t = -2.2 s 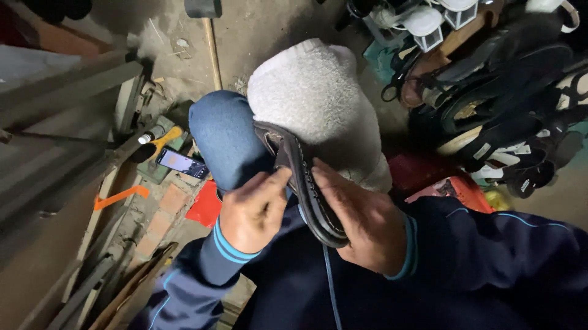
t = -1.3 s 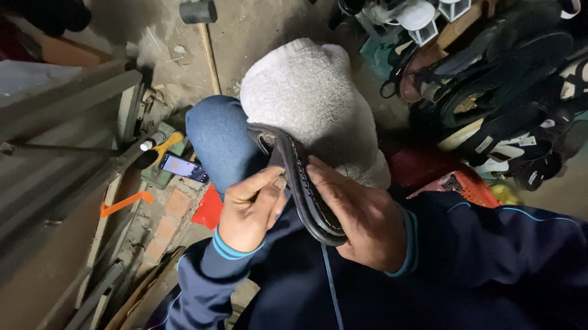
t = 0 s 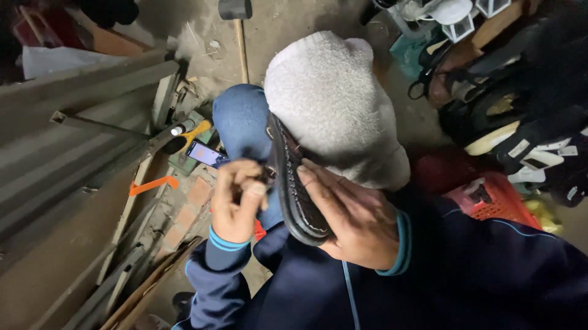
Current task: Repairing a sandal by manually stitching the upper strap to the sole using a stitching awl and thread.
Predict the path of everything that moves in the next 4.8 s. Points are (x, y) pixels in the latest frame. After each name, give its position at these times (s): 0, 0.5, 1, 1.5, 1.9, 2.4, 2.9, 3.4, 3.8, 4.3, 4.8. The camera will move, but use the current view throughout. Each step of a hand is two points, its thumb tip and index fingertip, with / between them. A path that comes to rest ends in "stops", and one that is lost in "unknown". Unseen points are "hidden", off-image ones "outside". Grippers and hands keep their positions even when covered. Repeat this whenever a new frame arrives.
dark brown sandal: (292, 182) (289, 185) (287, 181) (288, 181) (293, 177) (282, 186) (267, 188) (271, 188) (270, 192) (271, 199) (277, 199)
stitching awl: (266, 176) (266, 175) (257, 179) (262, 176) (269, 169) (260, 178) (236, 183) (238, 190) (239, 195) hidden hidden
thin dark thread: hidden (352, 177) (352, 177) (318, 174) (304, 154) (296, 151) (375, 145) (381, 148) (380, 147) (376, 150) (364, 155)
left hand: (259, 182)/(255, 171) (272, 183)/(264, 168) (266, 182)/(258, 168) (268, 173)/(267, 153) (276, 168)/(271, 150) (266, 180)/(271, 154) (258, 182)/(227, 149) (260, 184)/(258, 187) (245, 196)/(239, 187) (249, 203)/(254, 222) (261, 202)/(271, 178)
right hand: (300, 221)/(302, 171) (292, 244)/(298, 182) (316, 150)/(318, 123) (322, 181)/(318, 182) (305, 160)/(294, 150) (308, 164)/(291, 144) (285, 178)/(268, 156) (288, 190)/(266, 181) (290, 186)/(273, 169) (287, 191)/(259, 178) (290, 288)/(239, 211)

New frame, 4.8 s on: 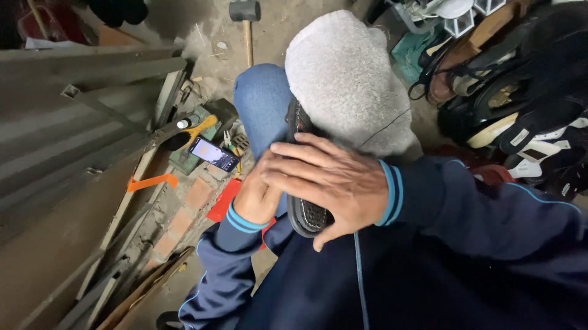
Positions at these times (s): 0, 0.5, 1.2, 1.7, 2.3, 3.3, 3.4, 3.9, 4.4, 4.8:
dark brown sandal: (301, 167) (300, 162) (320, 151) (296, 155) (320, 155) (306, 161) (308, 163) (301, 168) (301, 168) (337, 142)
stitching awl: hidden hidden (245, 195) (264, 178) (260, 174) (282, 197) (279, 200) (267, 187) (278, 196) (299, 183)
thin dark thread: (384, 128) (384, 128) (275, 164) (285, 156) (282, 154) (274, 161) (272, 166) (287, 167) (273, 167) (277, 163)
left hand: (282, 174)/(290, 153) (285, 163)/(273, 152) (263, 195)/(252, 206) (272, 176)/(274, 188) (267, 162)/(278, 182) (293, 177)/(287, 201) (292, 179)/(285, 203) (275, 173)/(273, 170) (281, 177)/(294, 166) (312, 169)/(316, 171)
right hand: (313, 261)/(267, 172) (299, 245)/(267, 162) (328, 202)/(310, 150) (305, 197)/(289, 153) (281, 143)/(289, 144) (295, 222)/(300, 176) (314, 254)/(297, 177) (335, 156)/(326, 146) (304, 225)/(308, 148) (373, 194)/(364, 128)

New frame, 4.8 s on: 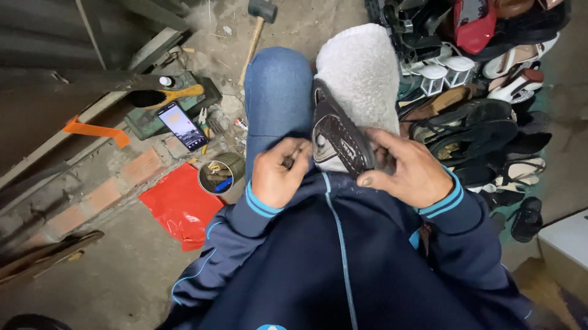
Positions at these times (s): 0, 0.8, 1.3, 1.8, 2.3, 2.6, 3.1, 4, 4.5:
dark brown sandal: (338, 130) (313, 136) (313, 136) (343, 129) (363, 149) (376, 170) (399, 212) (363, 107) (362, 101)
stitching awl: (289, 160) (198, 178) (283, 167) (321, 164) (333, 190) (341, 206) (355, 237) (331, 133) (342, 133)
thin dark thread: (274, 137) (351, 121) (267, 147) (271, 144) (274, 152) stops
left hand: (306, 150)/(309, 154) (218, 163)/(206, 146) (305, 154)/(311, 144) (330, 154)/(337, 130) (361, 183)/(370, 156) (377, 202)/(388, 181) (364, 234)/(391, 216) (339, 127)/(354, 117) (346, 130)/(358, 112)
right hand: (359, 181)/(359, 128) (436, 115)/(448, 120) (334, 126)/(347, 138) (445, 140)/(435, 172) (404, 179)/(392, 163) (424, 197)/(406, 205) (440, 247)/(428, 271) (395, 116)/(398, 147) (387, 167)/(399, 136)

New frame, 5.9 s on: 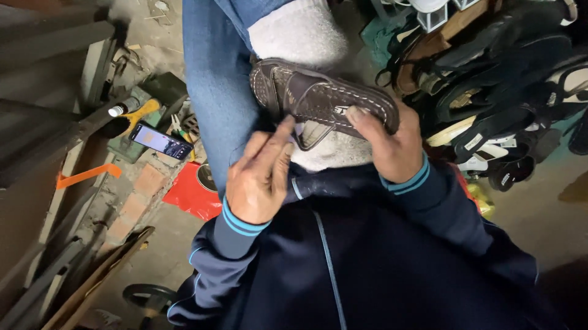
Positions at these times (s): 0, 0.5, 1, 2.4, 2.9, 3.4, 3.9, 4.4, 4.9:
dark brown sandal: (322, 101) (320, 94) (321, 95) (285, 137) (281, 143) (252, 155) (253, 155) (250, 154) (251, 144)
stitching awl: hidden (303, 117) (298, 108) (264, 147) (248, 161) (215, 176) (222, 175) hidden hidden
thin dark thread: (244, 156) (244, 156) (244, 156) hidden hidden (304, 110) (286, 150) (273, 130) (274, 114)
left hand: (287, 146)/(294, 122) (296, 149)/(304, 124) (293, 139)/(300, 113) (263, 149)/(272, 131) (268, 146)/(274, 137) (231, 167)/(241, 159) (235, 171)/(234, 154) (245, 170)/(241, 155) (244, 151)/(250, 123)
right hand: (355, 111)/(351, 102) (369, 102)/(355, 96) (363, 104)/(359, 103) (309, 170)/(303, 121) (301, 184)/(301, 129) (348, 87)/(350, 75) (311, 174)/(300, 172) (280, 144)/(266, 131) (284, 125)/(268, 101)

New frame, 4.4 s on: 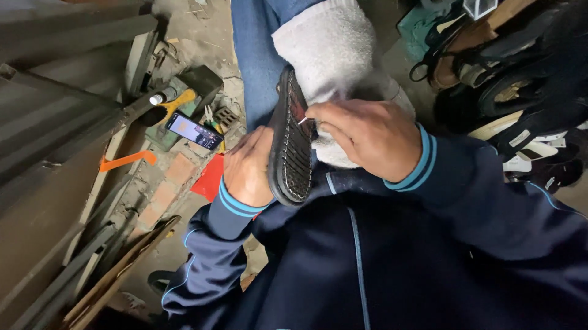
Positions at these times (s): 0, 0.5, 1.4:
dark brown sandal: (290, 138) (295, 125) (296, 127)
thin dark thread: (308, 119) (315, 101) hidden
left hand: (285, 153)/(281, 137) (286, 133)/(292, 105) (247, 153)/(241, 165)
right hand: (324, 126)/(310, 112) (330, 106)/(317, 79) (317, 136)/(313, 110)

